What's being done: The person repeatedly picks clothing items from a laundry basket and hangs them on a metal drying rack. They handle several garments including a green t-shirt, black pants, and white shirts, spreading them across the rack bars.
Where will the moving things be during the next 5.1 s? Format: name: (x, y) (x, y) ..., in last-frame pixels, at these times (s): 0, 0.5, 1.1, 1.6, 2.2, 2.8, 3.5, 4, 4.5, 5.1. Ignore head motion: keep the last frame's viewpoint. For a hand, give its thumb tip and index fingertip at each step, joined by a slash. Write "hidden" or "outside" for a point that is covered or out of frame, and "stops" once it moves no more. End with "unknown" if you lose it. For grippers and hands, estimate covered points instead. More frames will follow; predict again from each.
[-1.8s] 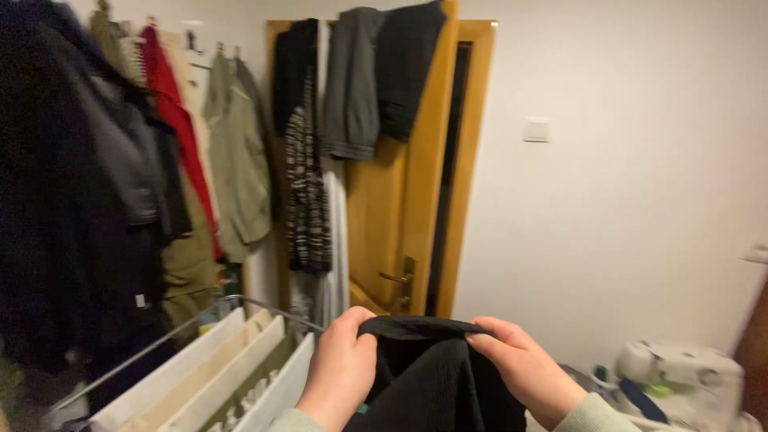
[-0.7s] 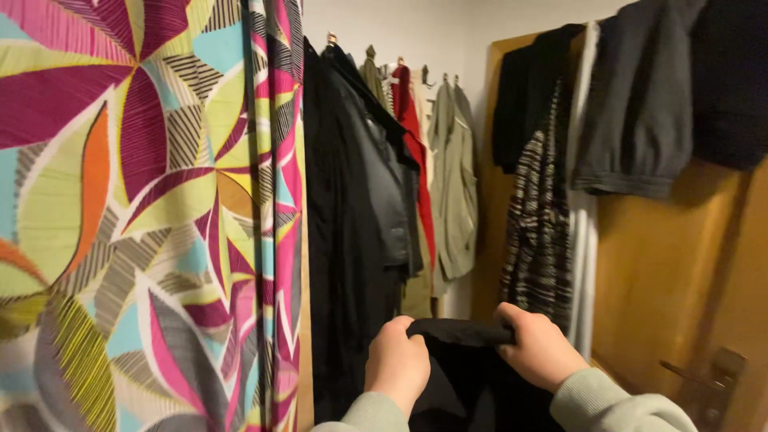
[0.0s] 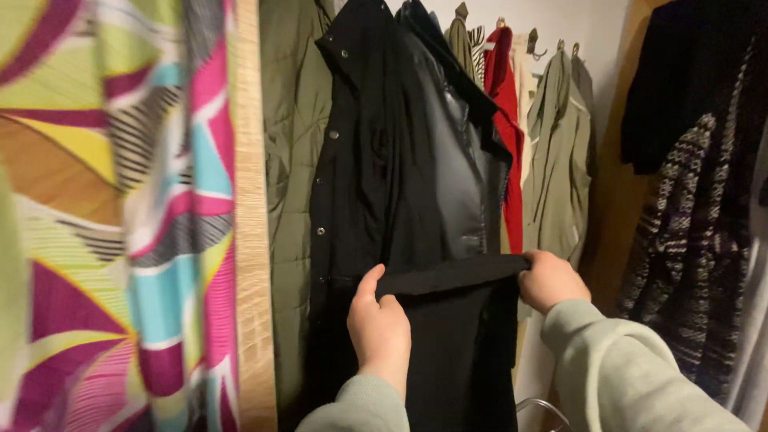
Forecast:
black garment: (458, 336) (452, 315) (456, 418) outside outside outside outside outside outside hidden
left hand: (382, 309)/(382, 270) (385, 271)/(369, 257) (387, 423)/(384, 402) outside outside outside outside outside outside unknown
right hand: (526, 281)/(515, 275) (491, 253)/(478, 238) (538, 390)/(522, 378) (541, 420)/(521, 410) outside outside/(506, 418) outside/(540, 422) outside outside unknown

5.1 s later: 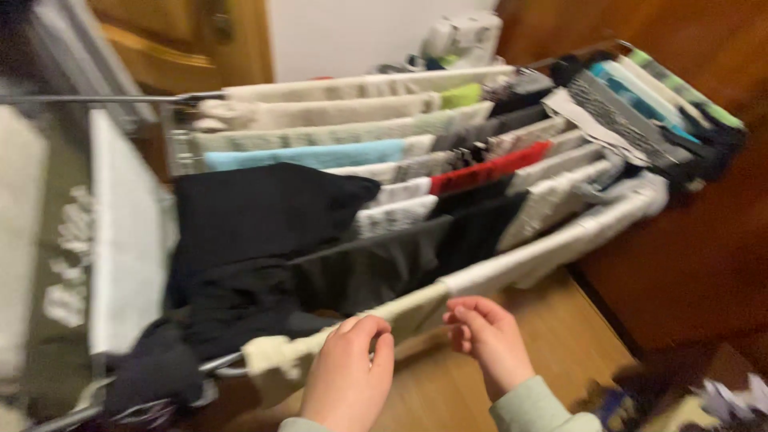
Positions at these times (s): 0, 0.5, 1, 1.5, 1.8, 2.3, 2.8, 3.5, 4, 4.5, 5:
black sock with white flecks: hidden hidden outside outside outside outside outside outside outside outside (761, 314)
left hand: (383, 338)/(389, 339) (540, 397)/(537, 398) outside outside outside outside outside outside outside outside (699, 264)/(716, 249)
right hand: (457, 310)/(451, 308) (597, 411)/(589, 406) outside outside outside outside outside outside outside outside outside

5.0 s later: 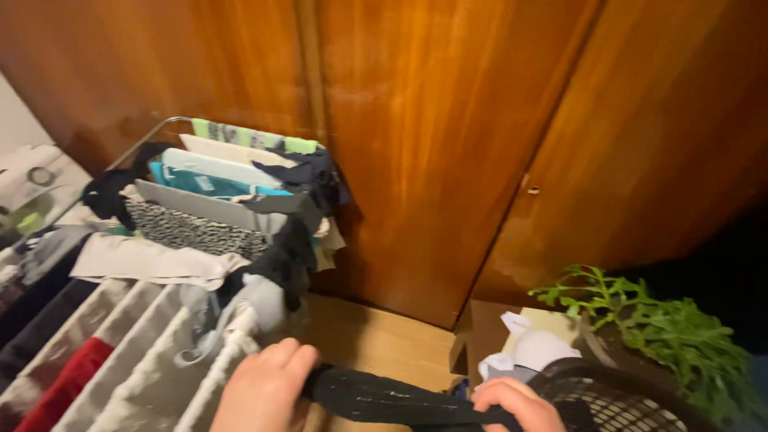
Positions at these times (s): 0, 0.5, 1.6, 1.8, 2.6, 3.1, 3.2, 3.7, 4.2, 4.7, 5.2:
black sock with white flecks: (396, 400) (213, 402) outside outside hidden hidden hidden hidden hidden hidden hidden
plain dark gray sock: outside outside outside outside outside outside outside outside outside outside (469, 395)
left hand: (308, 403)/(311, 369) (107, 412)/(133, 358) outside outside outside outside outside outside outside outside (423, 348)/(430, 353)
right hand: (483, 421)/(480, 415) (315, 420)/(303, 406) outside outside outside outside outside outside outside outside outside/(525, 413)

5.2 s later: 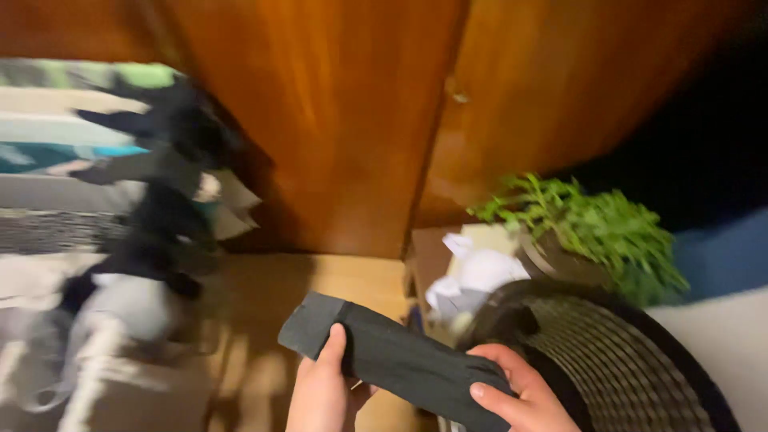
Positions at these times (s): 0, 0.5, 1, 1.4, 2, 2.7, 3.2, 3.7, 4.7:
plain dark gray sock: (402, 364) (144, 350) outside outside outside outside outside outside outside
left hand: (338, 327)/(352, 326) (89, 388)/(91, 351) outside outside outside outside outside outside outside
right hand: (472, 384)/(468, 357) (277, 334)/(278, 315) (93, 265)/(86, 235) outside outside (43, 101)/(42, 102) (26, 54)/(24, 55) outside outside

